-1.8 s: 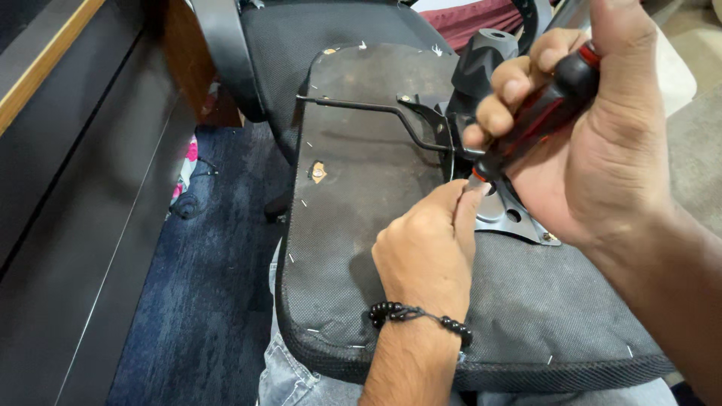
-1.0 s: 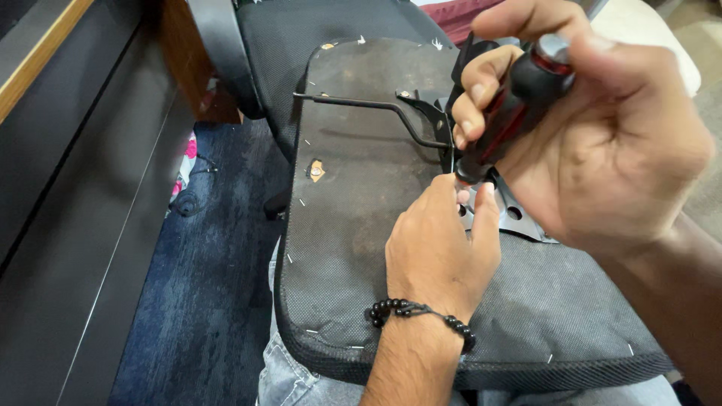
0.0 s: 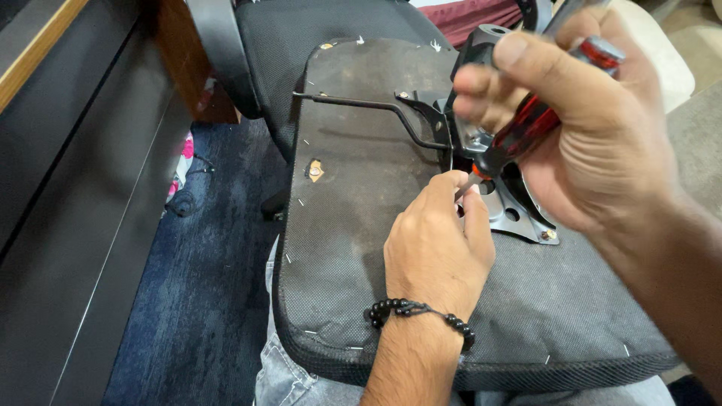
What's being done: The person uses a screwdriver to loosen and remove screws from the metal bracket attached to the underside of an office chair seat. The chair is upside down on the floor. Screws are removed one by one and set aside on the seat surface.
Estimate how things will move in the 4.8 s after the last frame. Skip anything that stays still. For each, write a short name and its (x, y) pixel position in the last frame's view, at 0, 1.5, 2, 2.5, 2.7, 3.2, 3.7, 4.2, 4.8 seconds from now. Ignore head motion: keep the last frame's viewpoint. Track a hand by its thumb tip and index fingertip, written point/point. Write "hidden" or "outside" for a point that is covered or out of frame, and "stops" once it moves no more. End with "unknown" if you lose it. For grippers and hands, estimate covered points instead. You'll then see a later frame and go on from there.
red and black screwdriver: (523, 131) (515, 120) (505, 111) (492, 114) (488, 109) (516, 120) (535, 140) (521, 122) (505, 123)
right hand: (533, 44)/(559, 49) (547, 29)/(535, 71) (596, 15)/(515, 62) (557, 28)/(508, 47) (583, 21)/(518, 72) (682, 34)/(562, 106) (658, 53)/(581, 144) (633, 61)/(550, 111) (626, 61)/(552, 108)

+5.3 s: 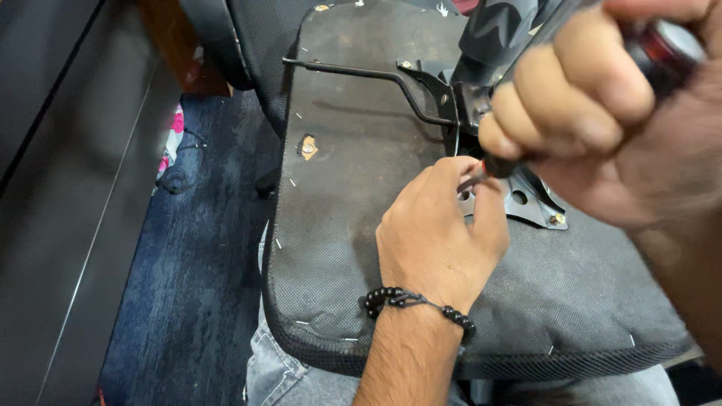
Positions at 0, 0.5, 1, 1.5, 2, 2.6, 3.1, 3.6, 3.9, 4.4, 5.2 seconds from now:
red and black screwdriver: (553, 131) (544, 102) (550, 115) (547, 98) (543, 121) (511, 118) (538, 138) (513, 98) (538, 105) (520, 106) (540, 89)
right hand: (646, 2)/(605, 108) outside/(618, 45) outside/(687, 50) outside/(657, 75) outside/(607, 77) (590, 73)/(554, 17) (539, 51)/(584, 68) (605, 18)/(552, 26) (558, 10)/(553, 56) (664, 17)/(551, 68) outside/(583, 21)

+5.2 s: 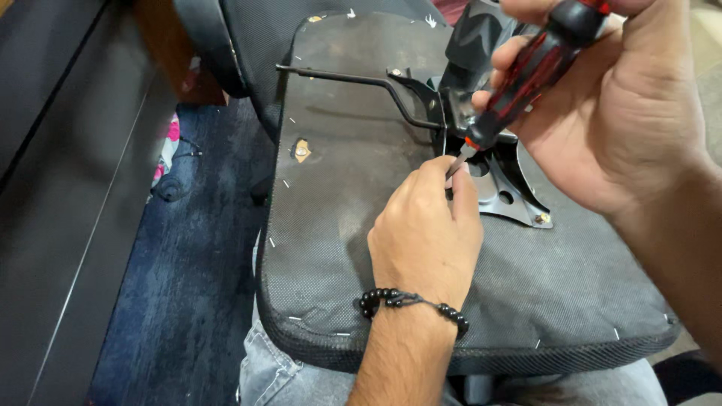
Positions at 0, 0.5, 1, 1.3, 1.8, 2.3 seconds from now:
red and black screwdriver: (512, 95) (526, 116) (509, 89) (520, 91) (464, 126) (545, 139)
left hand: (463, 172)/(451, 165) (467, 177)/(452, 164) (467, 156)/(458, 150) (469, 154)/(446, 165) (444, 166)/(427, 171) (495, 181)/(472, 173)
right hand: outside/(547, 33) outside/(558, 85) (659, 9)/(552, 71) (640, 33)/(563, 64) (506, 100)/(495, 62) (635, 34)/(558, 71)

